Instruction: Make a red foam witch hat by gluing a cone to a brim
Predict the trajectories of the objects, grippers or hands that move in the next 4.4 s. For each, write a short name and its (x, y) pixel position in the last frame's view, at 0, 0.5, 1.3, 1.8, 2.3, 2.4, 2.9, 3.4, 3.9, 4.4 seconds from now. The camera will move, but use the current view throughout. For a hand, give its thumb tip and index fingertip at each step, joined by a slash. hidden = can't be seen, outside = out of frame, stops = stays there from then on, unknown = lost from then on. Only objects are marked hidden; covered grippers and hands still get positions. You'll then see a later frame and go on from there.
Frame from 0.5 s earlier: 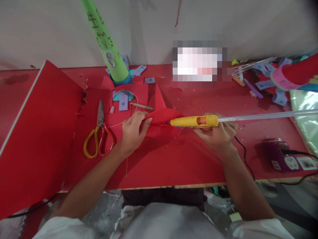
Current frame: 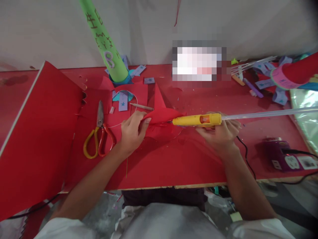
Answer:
red foam witch hat: (160, 117) (160, 116) (160, 116) (160, 117) (162, 119) (162, 120) (164, 122) stops
yellow hot glue gun: (201, 120) (204, 119) (207, 107) (202, 118) (207, 123) stops
left hand: (149, 119)/(148, 118) (149, 118)/(148, 117) (148, 118)/(147, 117) (147, 118)/(146, 117) (151, 122)/(151, 122) (151, 123)/(151, 123) (153, 125)/(152, 126) stops
right hand: (197, 122)/(203, 117) (194, 123)/(207, 118) (213, 106)/(210, 114) (206, 111)/(213, 123) (200, 127)/(201, 100) (173, 137)/(186, 100) (176, 128)/(171, 112) (174, 127)/(175, 119) stops

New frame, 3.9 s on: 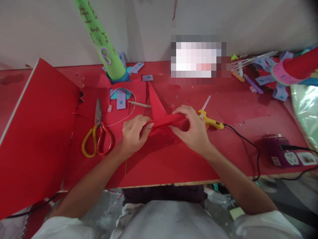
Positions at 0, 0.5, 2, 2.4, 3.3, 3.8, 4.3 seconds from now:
red foam witch hat: (161, 120) (162, 121) (164, 120) (165, 121) (165, 120) (165, 120) (168, 116)
left hand: (152, 123)/(151, 124) (152, 124)/(153, 123) (160, 124)/(166, 109) (157, 125)/(165, 111) (158, 123)/(162, 106) (161, 124)/(161, 107) (153, 119)/(154, 118)
right hand: (174, 124)/(172, 116) (173, 124)/(172, 117) (171, 125)/(165, 119) (171, 126)/(163, 119) (172, 123)/(168, 116) (173, 122)/(169, 116) (180, 118)/(179, 110)

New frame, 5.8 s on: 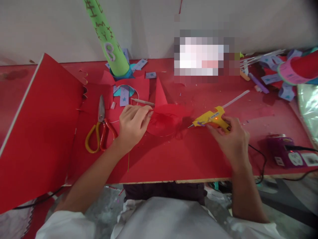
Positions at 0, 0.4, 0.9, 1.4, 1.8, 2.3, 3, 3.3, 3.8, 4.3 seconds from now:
red foam witch hat: (162, 114) (162, 114) (163, 118) (163, 118) (163, 118) (163, 118) (163, 119) (164, 119) stops
yellow hot glue gun: (213, 118) (227, 120) (212, 122) (204, 123) (201, 124) (201, 124) (210, 123) (214, 118) (213, 123) (213, 123)
left hand: (149, 112)/(152, 113) (151, 113)/(153, 112) (160, 122)/(160, 114) (160, 122)/(160, 115) (160, 122)/(161, 116) (160, 121)/(161, 118) (159, 121)/(161, 117) (159, 121)/(160, 118) (157, 121)/(160, 122) (157, 122)/(160, 123)
right hand: (208, 125)/(219, 119) (212, 128)/(225, 127) (198, 128)/(213, 132) (196, 129)/(208, 132) (194, 130)/(205, 133) (196, 130)/(206, 134) (194, 129)/(210, 128) (201, 128)/(216, 129) (198, 133)/(195, 132) (173, 134)/(168, 126)

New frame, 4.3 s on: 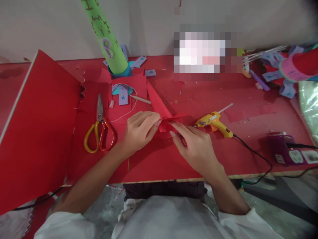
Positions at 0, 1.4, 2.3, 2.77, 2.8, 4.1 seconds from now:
red foam witch hat: (165, 119) (167, 121) (166, 120) (163, 114) stops
left hand: (157, 120)/(160, 122) (158, 125)/(165, 128) (161, 124)/(165, 122) (153, 112)/(149, 101) (153, 111)/(147, 100) (151, 113)/(138, 97)
right hand: (174, 132)/(168, 124) (178, 123)/(167, 112) (177, 124)/(167, 117) (200, 111)/(202, 96) (205, 108)/(206, 96) (182, 109)/(182, 114)

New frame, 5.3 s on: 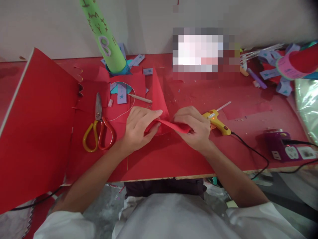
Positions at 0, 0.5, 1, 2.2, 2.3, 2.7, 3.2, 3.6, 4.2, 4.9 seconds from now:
red foam witch hat: (164, 119) (165, 119) (164, 122) (160, 111) (158, 108) (157, 110) (163, 114) (164, 114) (166, 115) (163, 112)
left hand: (157, 122)/(162, 113) (159, 127)/(167, 127) (157, 139)/(160, 141) (150, 115)/(132, 101) (148, 114)/(126, 97) (144, 112)/(130, 97) (153, 115)/(144, 100) (154, 117)/(150, 103) (158, 119)/(155, 108) (150, 113)/(143, 100)
right hand: (174, 123)/(171, 125) (171, 128)/(166, 128) (174, 135)/(164, 134) (179, 114)/(178, 103) (178, 114)/(176, 104) (175, 111)/(174, 111) (187, 117)/(184, 113) (170, 123)/(163, 120) (169, 126)/(159, 128) (175, 124)/(169, 122)

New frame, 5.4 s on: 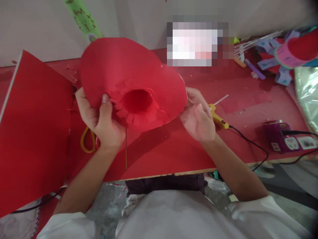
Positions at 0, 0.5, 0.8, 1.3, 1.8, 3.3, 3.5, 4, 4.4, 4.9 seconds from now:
red foam witch hat: (135, 90) (133, 89) (142, 99) (155, 102) (147, 99) (158, 107) (164, 104) (148, 85) (159, 88) (173, 94)
left hand: (107, 99)/(98, 87) (103, 92)/(103, 90) (116, 99)/(110, 91) (148, 115)/(115, 89) (138, 106)/(113, 84) (137, 120)/(119, 92) (163, 120)/(183, 108) (165, 110)/(184, 100) (147, 79)/(153, 68) (159, 91)/(158, 82)
right hand: (195, 106)/(175, 92) (187, 115)/(166, 101) (169, 115)/(169, 99) (172, 108)/(175, 105) (181, 104)/(182, 95) (172, 107)/(176, 105) (171, 112)/(172, 111) (173, 116)/(170, 112) (178, 104)/(200, 75) (181, 99)/(206, 72)

